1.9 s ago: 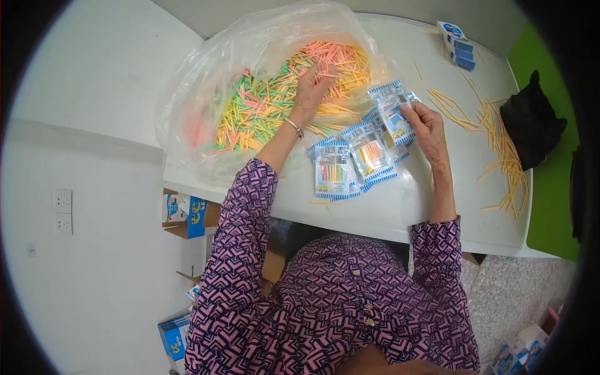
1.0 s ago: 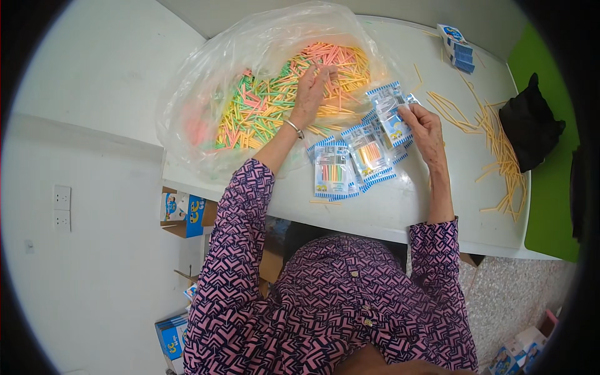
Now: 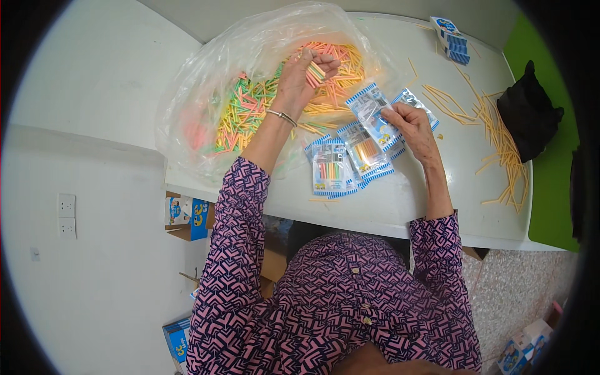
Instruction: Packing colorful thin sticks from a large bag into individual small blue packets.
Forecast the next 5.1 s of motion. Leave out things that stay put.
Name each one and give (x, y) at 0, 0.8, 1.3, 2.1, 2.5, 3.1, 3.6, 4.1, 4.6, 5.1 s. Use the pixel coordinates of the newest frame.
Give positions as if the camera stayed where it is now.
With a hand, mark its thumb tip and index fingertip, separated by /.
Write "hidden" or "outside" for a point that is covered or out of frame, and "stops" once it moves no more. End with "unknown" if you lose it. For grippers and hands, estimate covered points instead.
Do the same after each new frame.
small blue packet: (375, 116) (377, 124) (377, 127) (372, 121) (402, 100) (391, 105) (379, 111) stops
bunch of colorful thin sticks: (315, 74) (351, 89) (354, 101) hidden hidden hidden hidden hidden hidden hidden
thin pink stick: hidden hidden hidden hidden hidden hidden (353, 52) (377, 72) hidden hidden
left hand: (309, 48)/(318, 55) (326, 51)/(351, 67) (337, 70)/(356, 82) (371, 100)/(375, 84) (317, 85)/(318, 82) (330, 88)/(331, 83) (354, 60)/(360, 61) (383, 90)/(383, 84) (382, 102)/(389, 82) (378, 100)/(378, 91)
right hand: (386, 111)/(384, 119) (384, 118)/(379, 127) (382, 120)/(375, 125) (378, 122)/(371, 119) (397, 109)/(389, 108) (392, 109)/(385, 110) (380, 115)/(375, 120) (379, 116)/(372, 119) (378, 116)/(371, 121) (392, 101)/(374, 108)

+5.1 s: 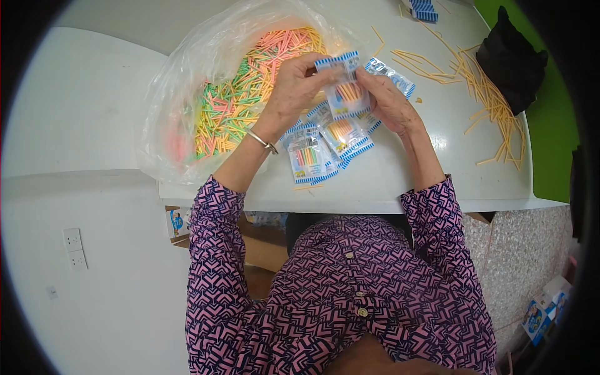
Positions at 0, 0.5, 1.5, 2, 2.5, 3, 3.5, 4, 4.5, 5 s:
small blue packet: (343, 86) (333, 84) (336, 124) (339, 134) stops
small blue packet: hidden hidden hidden (382, 74) (353, 82) (374, 79) (364, 94) (370, 77) (367, 79) (357, 61)
left hand: (340, 75)/(340, 66) (339, 68)/(332, 46) (337, 112)/(336, 91) (344, 101)/(341, 83) (345, 73)/(343, 74) (347, 81)/(338, 81) (350, 79)/(350, 73) (268, 68)/(274, 52) (278, 67)/(285, 55) (284, 62)/(288, 68)
right hand: (357, 73)/(342, 85) (347, 87)/(336, 88) (368, 87)/(368, 83) (390, 77)/(394, 70) (362, 79)/(364, 74) (382, 70)/(381, 68) (367, 81)/(367, 85) (377, 70)/(377, 82) (373, 73)/(375, 86) (368, 60)/(362, 68)

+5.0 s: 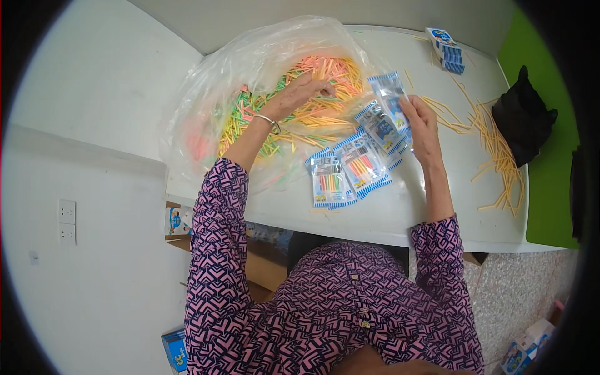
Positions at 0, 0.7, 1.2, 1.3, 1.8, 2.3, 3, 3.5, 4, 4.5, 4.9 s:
small blue packet: (392, 101) (329, 57) (363, 91) (363, 94) (363, 106) (363, 114) (362, 110) (359, 104) (362, 103) (383, 107) (375, 114)
bunch of colorful thin sticks: (323, 77) (331, 99) (316, 75) (312, 71) (315, 67) (328, 72) (340, 82) hidden hidden hidden hidden
left hand: (325, 88)/(326, 94) (341, 88)/(347, 100) (323, 76)/(324, 86) (321, 73)/(319, 81) (323, 54)/(338, 68) (337, 63)/(362, 77) (354, 86)/(350, 74) (352, 91)/(352, 78) (364, 94)/(360, 73) (325, 111)/(321, 108) (323, 112)/(318, 104)
right hand: (402, 102)/(395, 109) (339, 55)/(333, 59) (372, 91)/(369, 98) (371, 94)/(367, 100) (372, 107)/(364, 110) (371, 114)/(363, 116) (372, 107)/(364, 109) (371, 104)/(365, 97) (368, 105)/(362, 106) (384, 115)/(378, 115) (377, 118)/(372, 126)

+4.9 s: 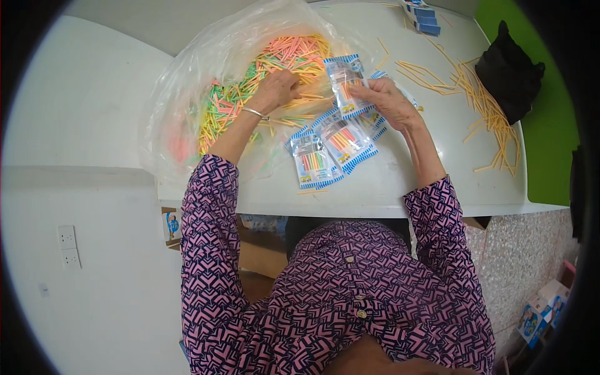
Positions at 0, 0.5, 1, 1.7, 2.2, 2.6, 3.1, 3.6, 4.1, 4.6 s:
small blue packet: (348, 85) (348, 91) (349, 91) (344, 96) (344, 100) (344, 98) (340, 131) (338, 141) stops
small blue packet: hidden hidden hidden hidden hidden hidden (399, 102) (390, 81) (366, 85) (373, 75)
left hand: (297, 93)/(291, 86) (296, 87)/(293, 83) (301, 74)/(299, 70) (320, 47)/(318, 41) (342, 88)/(344, 78) (345, 87)/(339, 63) (340, 115)/(338, 94) (331, 96)/(327, 85) (355, 75)/(351, 71) (339, 82)/(330, 80)
right hand: (350, 89)/(347, 98) (350, 94)/(345, 102) (351, 96)/(349, 103) (346, 101)/(345, 110) (346, 106)/(344, 112) (346, 105)/(342, 109) (394, 85)/(397, 86) (398, 86)/(403, 82) (372, 84)/(372, 74) (387, 75)/(385, 72)

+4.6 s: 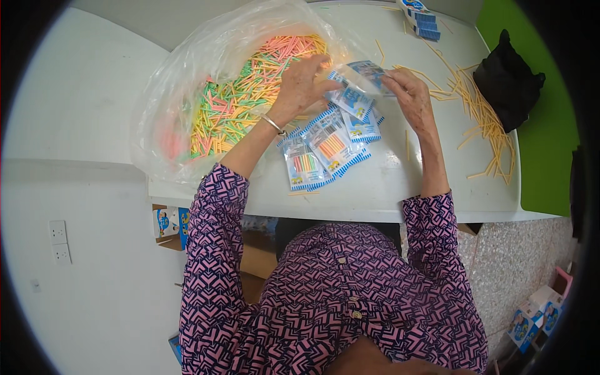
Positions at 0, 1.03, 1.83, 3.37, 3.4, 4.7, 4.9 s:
small blue packet: (371, 78) (366, 95) (357, 74) (339, 63) (340, 69) (344, 103) (340, 98)
bunch of colorful thin sticks: hidden hidden (276, 48) (278, 50) (277, 46) (320, 67) hidden
left hand: (336, 84)/(327, 81) (297, 71)/(306, 56) (287, 49)/(293, 54) (279, 33)/(292, 37) (272, 27)/(287, 30) (330, 66)/(341, 67) (337, 88)/(337, 71)
right hand: (386, 79)/(383, 76) (374, 92)/(382, 108) (367, 73)/(372, 90) (351, 58)/(344, 59) (354, 62)/(347, 65) (348, 100)/(339, 103) (353, 98)/(341, 98)

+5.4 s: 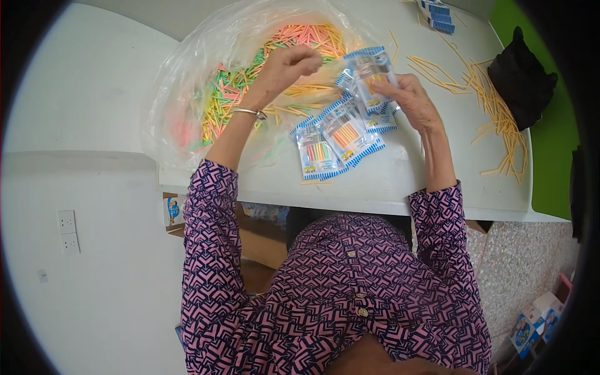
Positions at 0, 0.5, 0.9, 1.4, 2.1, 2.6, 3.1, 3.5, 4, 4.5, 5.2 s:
small blue packet: (372, 78) (367, 79) (362, 87) (363, 96) (369, 85) (363, 90) (364, 96) (340, 132) (343, 138) stops
small blue packet: (351, 86) hidden hidden hidden hidden hidden hidden (366, 88) (372, 80) (363, 97) (383, 73)
left hand: (318, 69)/(320, 61) (315, 87)/(314, 84) (312, 50)/(316, 43) (348, 70)/(354, 60) (320, 88)/(322, 83) (328, 33)/(321, 19) (358, 78)/(361, 77) (335, 125)/(333, 111) (346, 78)/(339, 61) (352, 79)/(351, 77) (296, 68)/(307, 48)
right hand: (374, 87)/(369, 90) (370, 85)/(363, 91) (366, 93)/(359, 99) (364, 103)/(358, 106) (371, 92)/(362, 95) (365, 96)/(359, 99) (361, 102)/(357, 104) (378, 92)/(375, 89) (381, 83)/(389, 77) (368, 90)/(371, 98) (393, 74)/(394, 87)

